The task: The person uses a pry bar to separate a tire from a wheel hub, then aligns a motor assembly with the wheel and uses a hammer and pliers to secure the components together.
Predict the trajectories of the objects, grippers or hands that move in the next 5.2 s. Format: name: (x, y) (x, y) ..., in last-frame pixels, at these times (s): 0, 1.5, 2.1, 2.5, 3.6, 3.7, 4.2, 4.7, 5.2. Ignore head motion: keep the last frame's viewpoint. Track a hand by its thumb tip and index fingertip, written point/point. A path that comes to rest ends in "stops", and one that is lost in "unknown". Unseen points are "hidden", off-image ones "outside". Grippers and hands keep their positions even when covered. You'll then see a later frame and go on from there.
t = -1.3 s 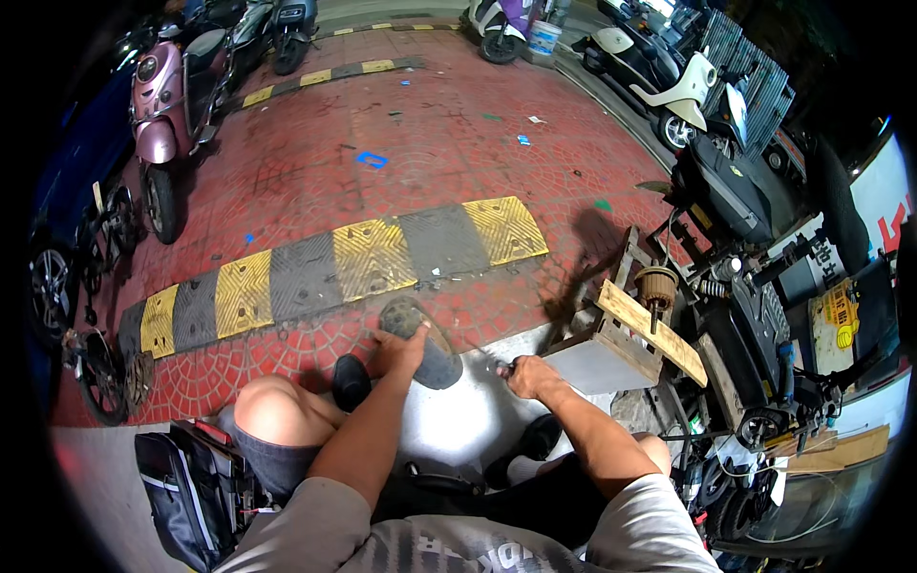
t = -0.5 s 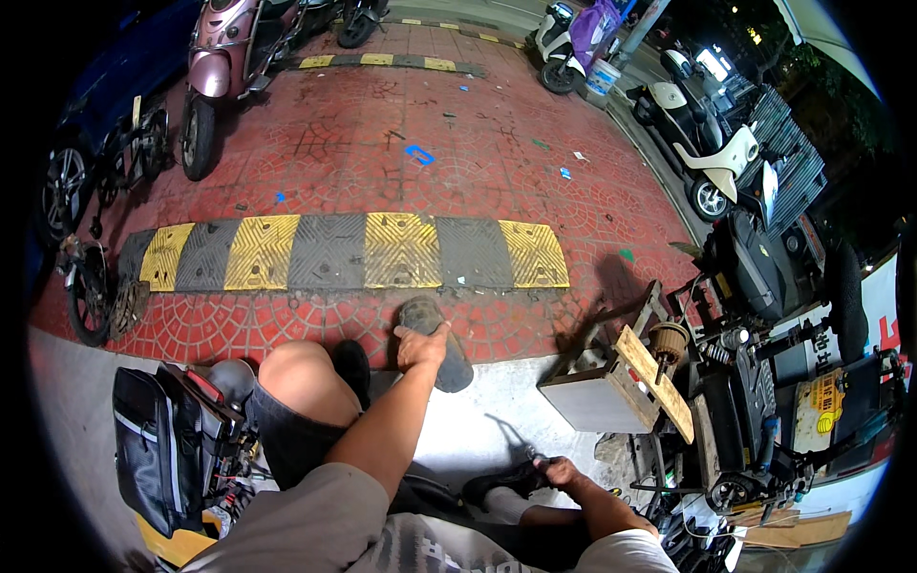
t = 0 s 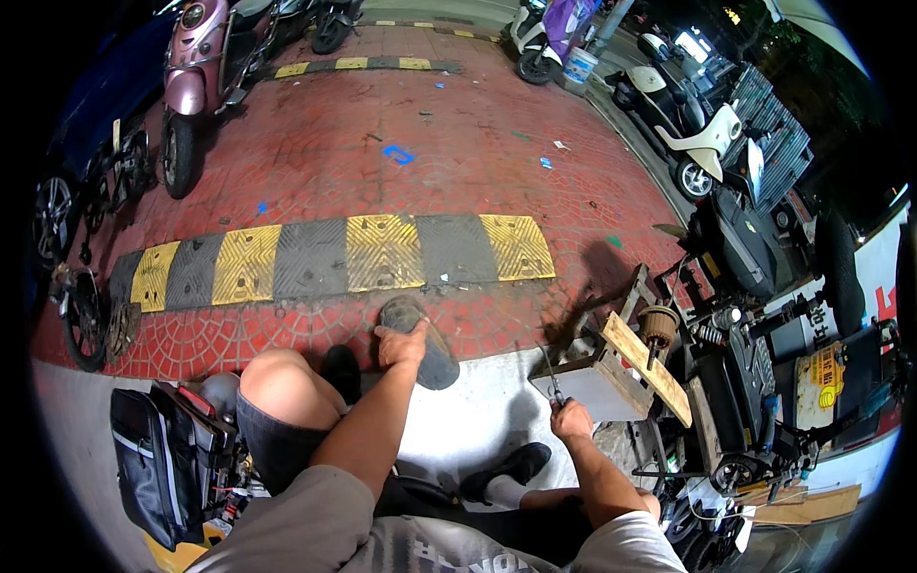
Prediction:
small scooter wheel with rusty hub: (420, 342) (411, 346) (417, 346) (418, 345) (422, 346) (421, 348) (429, 350) (432, 370) (430, 336)
air blow gun with long nozzle: (557, 397) (537, 389) (533, 382) (559, 372) (512, 376) (506, 385) (509, 394) (518, 390) (506, 386)
left hand: (426, 321)/(372, 330) (413, 322)/(363, 334) (419, 321)/(369, 333) (421, 324)/(369, 331) (426, 335)/(378, 334) (427, 339)/(378, 334) (440, 358)/(393, 335) (444, 348)/(401, 341) (451, 351)/(405, 340)
right hand: (553, 402)/(564, 412) (539, 398)/(543, 403) (539, 397)/(543, 400) (560, 390)/(563, 394) (509, 387)/(524, 396) (502, 392)/(516, 400) (505, 396)/(520, 406) (518, 402)/(531, 413) (505, 391)/(521, 407)

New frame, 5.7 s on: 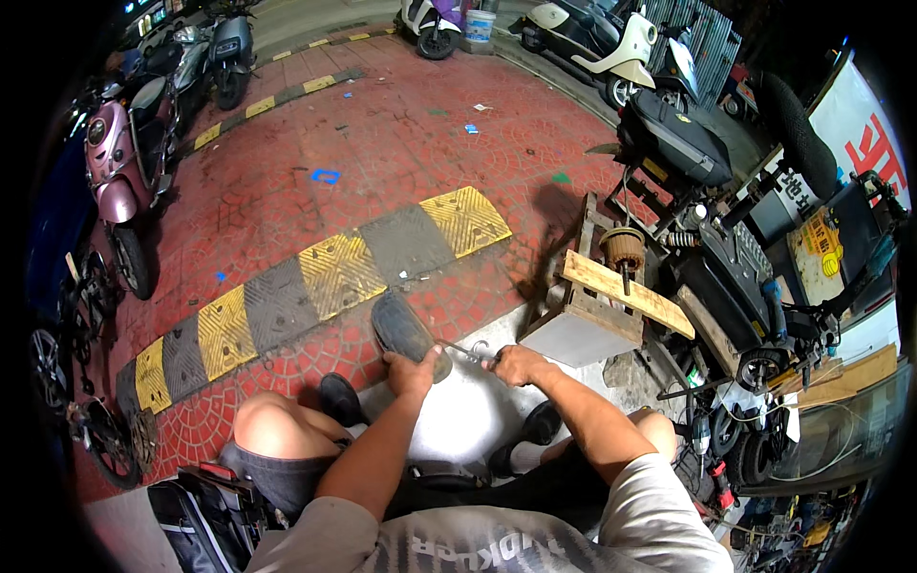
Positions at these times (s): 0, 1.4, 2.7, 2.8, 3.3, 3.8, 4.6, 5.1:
small scooter wheel with rusty hub: (410, 337) (430, 375) (421, 352) (421, 363) (426, 377) (407, 339) (410, 350) (403, 349)
air blow gun with long nozzle: (480, 360) (501, 368) (509, 338) (506, 344) (509, 378) (507, 347) (505, 349) (485, 365)
left hand: (436, 349)/(393, 355) (427, 347)/(384, 349) (427, 347)/(382, 343) (414, 329)/(378, 336) (431, 354)/(380, 350) (420, 344)/(369, 333) (422, 360)/(373, 353) (409, 352)/(367, 351)
right hand: (482, 360)/(506, 371) (505, 383)/(529, 383) (510, 343)/(535, 352) (504, 355)/(529, 365) (508, 385)/(533, 385) (505, 354)/(529, 360) (502, 361)/(527, 368) (484, 374)/(508, 376)

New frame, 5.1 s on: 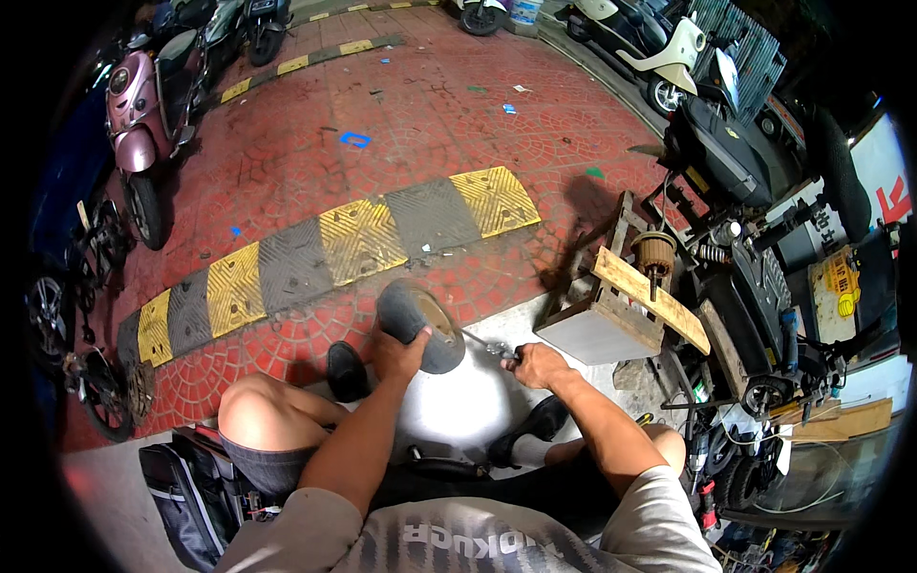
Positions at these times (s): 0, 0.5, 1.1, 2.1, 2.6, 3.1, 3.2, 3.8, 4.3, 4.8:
small scooter wheel with rusty hub: (421, 325) (416, 360) (433, 342) (430, 332) (424, 330) (435, 331) (435, 332) (433, 332) stops
air blow gun with long nozzle: (503, 352) (518, 351) (522, 347) (494, 344) (522, 362) (513, 368) (515, 366) (519, 362) (526, 364) (519, 354)
left hand: (427, 330)/(384, 322) (401, 345)/(360, 358) (429, 337)/(385, 332) (438, 330)/(388, 326) (425, 319)/(380, 328) (452, 328)/(400, 325) (453, 326)/(401, 323) (448, 324)/(403, 327) (443, 324)/(399, 325) (431, 325)/(386, 322)
right hand: (501, 361)/(523, 366) (515, 356)/(536, 361) (522, 359)/(544, 364) (491, 353)/(512, 361) (522, 373)/(548, 377) (516, 375)/(539, 377) (519, 371)/(540, 372) (519, 368)/(540, 369) stops

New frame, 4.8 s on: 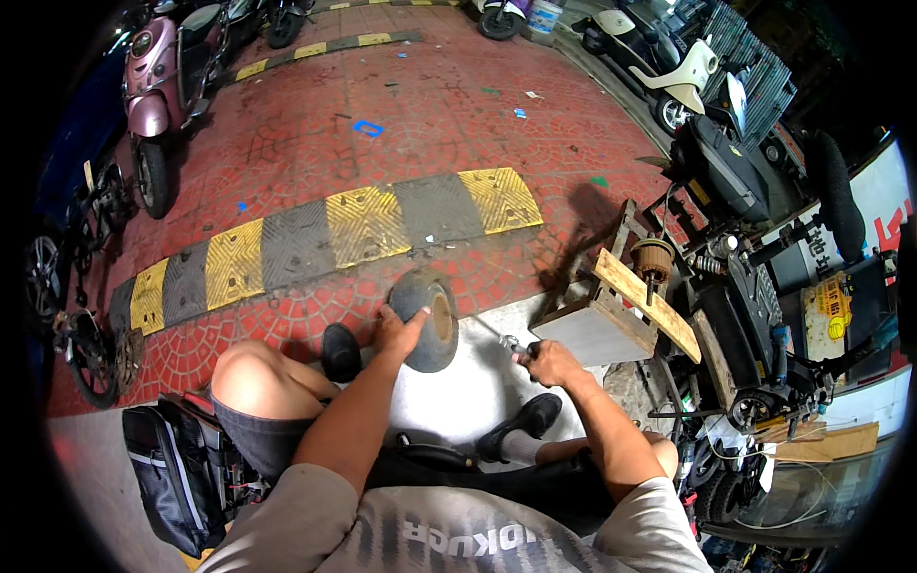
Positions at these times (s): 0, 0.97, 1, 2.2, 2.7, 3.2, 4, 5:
small scooter wheel with rusty hub: (424, 321) (421, 321) (422, 322) (418, 319) (422, 320) (423, 321) (427, 320) (414, 340)
air blow gun with long nozzle: (514, 347) (512, 342) (512, 346) (511, 339) (509, 342) (503, 357) (494, 372) (538, 365)
left hand: (429, 313)/(383, 307) (426, 313)/(382, 307) (426, 313)/(382, 307) (412, 314)/(377, 304) (411, 316)/(377, 302) (402, 321)/(378, 290) (409, 318)/(390, 286) (418, 311)/(374, 303)
right hand: (513, 356)/(533, 367) (510, 350)/(533, 355) (508, 352)/(529, 358) (505, 342)/(520, 367) (503, 348)/(523, 370) (501, 356)/(514, 380) (494, 369)/(518, 374) (535, 375)/(555, 382)

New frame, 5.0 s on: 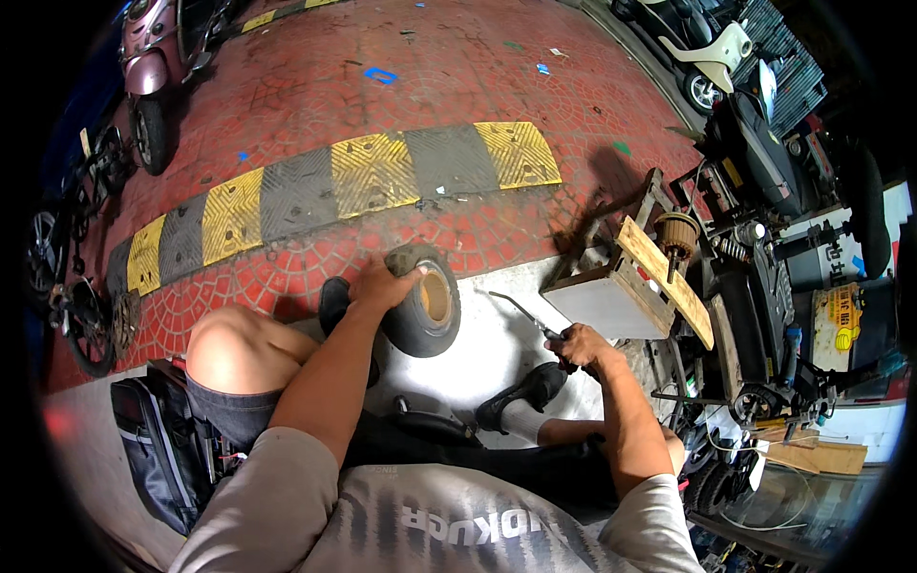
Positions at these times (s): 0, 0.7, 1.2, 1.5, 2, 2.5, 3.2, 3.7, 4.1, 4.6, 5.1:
small scooter wheel with rusty hub: (420, 299) (437, 329) (447, 282) (444, 283) (440, 283) (439, 284) (427, 287) (437, 288) (504, 256) (666, 243) (694, 265)
air blow gun with long nozzle: (549, 334) (540, 333) (536, 324) (531, 322) (524, 325) (526, 324) (509, 342) (559, 364) (566, 386) stops
left hand: (426, 268)/(379, 258) (459, 311)/(422, 275) (459, 280)/(414, 235) (458, 281)/(410, 237) (452, 282)/(407, 242) (446, 281)/(403, 243) (419, 280)/(386, 246) (430, 285)/(397, 245) (467, 251)/(445, 210) (663, 250)/(673, 177) (679, 258)/(702, 198)
right hand: (545, 344)/(565, 354) (544, 353)/(558, 352) (528, 336)/(548, 346) (522, 335)/(543, 344) (517, 336)/(538, 341) (516, 334)/(537, 341) (509, 350)/(532, 361) (555, 371)/(554, 368) (588, 269)/(575, 286) (664, 284)/(663, 271) (632, 303)/(652, 269)

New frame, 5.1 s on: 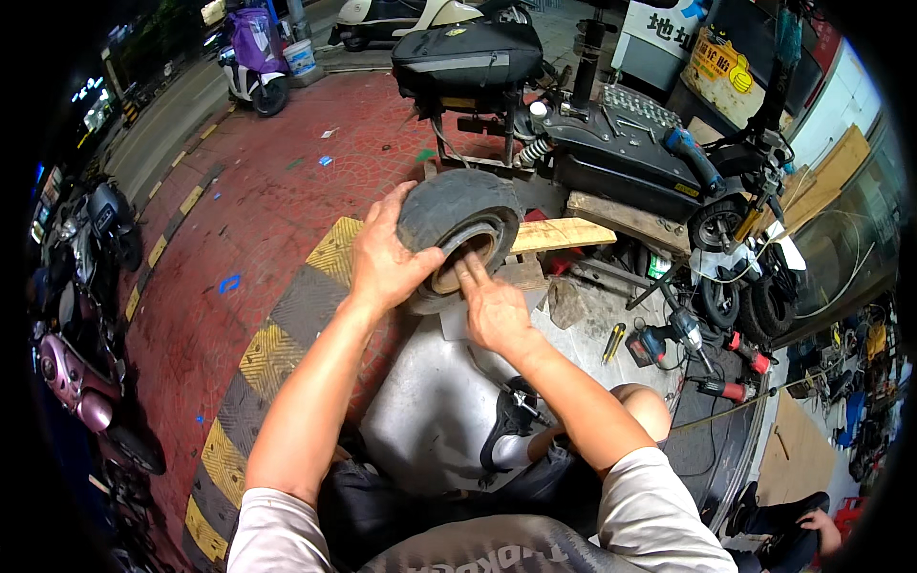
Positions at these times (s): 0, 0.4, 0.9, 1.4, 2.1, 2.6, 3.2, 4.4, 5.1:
small scooter wheel with rusty hub: (458, 239) (434, 243) (436, 245) (432, 246) (427, 240) (423, 246) (434, 246) (449, 240) (455, 238)
left hand: (435, 254)/(407, 184) (407, 260)/(379, 196) (409, 267)/(378, 200) (405, 269)/(373, 201) (400, 274)/(367, 208) (394, 272)/(362, 209) (404, 276)/(372, 209) (426, 276)/(396, 202) (434, 259)/(405, 189)
right hand: (472, 304)/(463, 261) (445, 331)/(433, 288) (458, 313)/(449, 267) (492, 263)/(457, 265) (426, 269)/(417, 240) (441, 298)/(436, 281) (415, 307)/(417, 279) (443, 280)/(434, 246) (464, 324)/(464, 271)

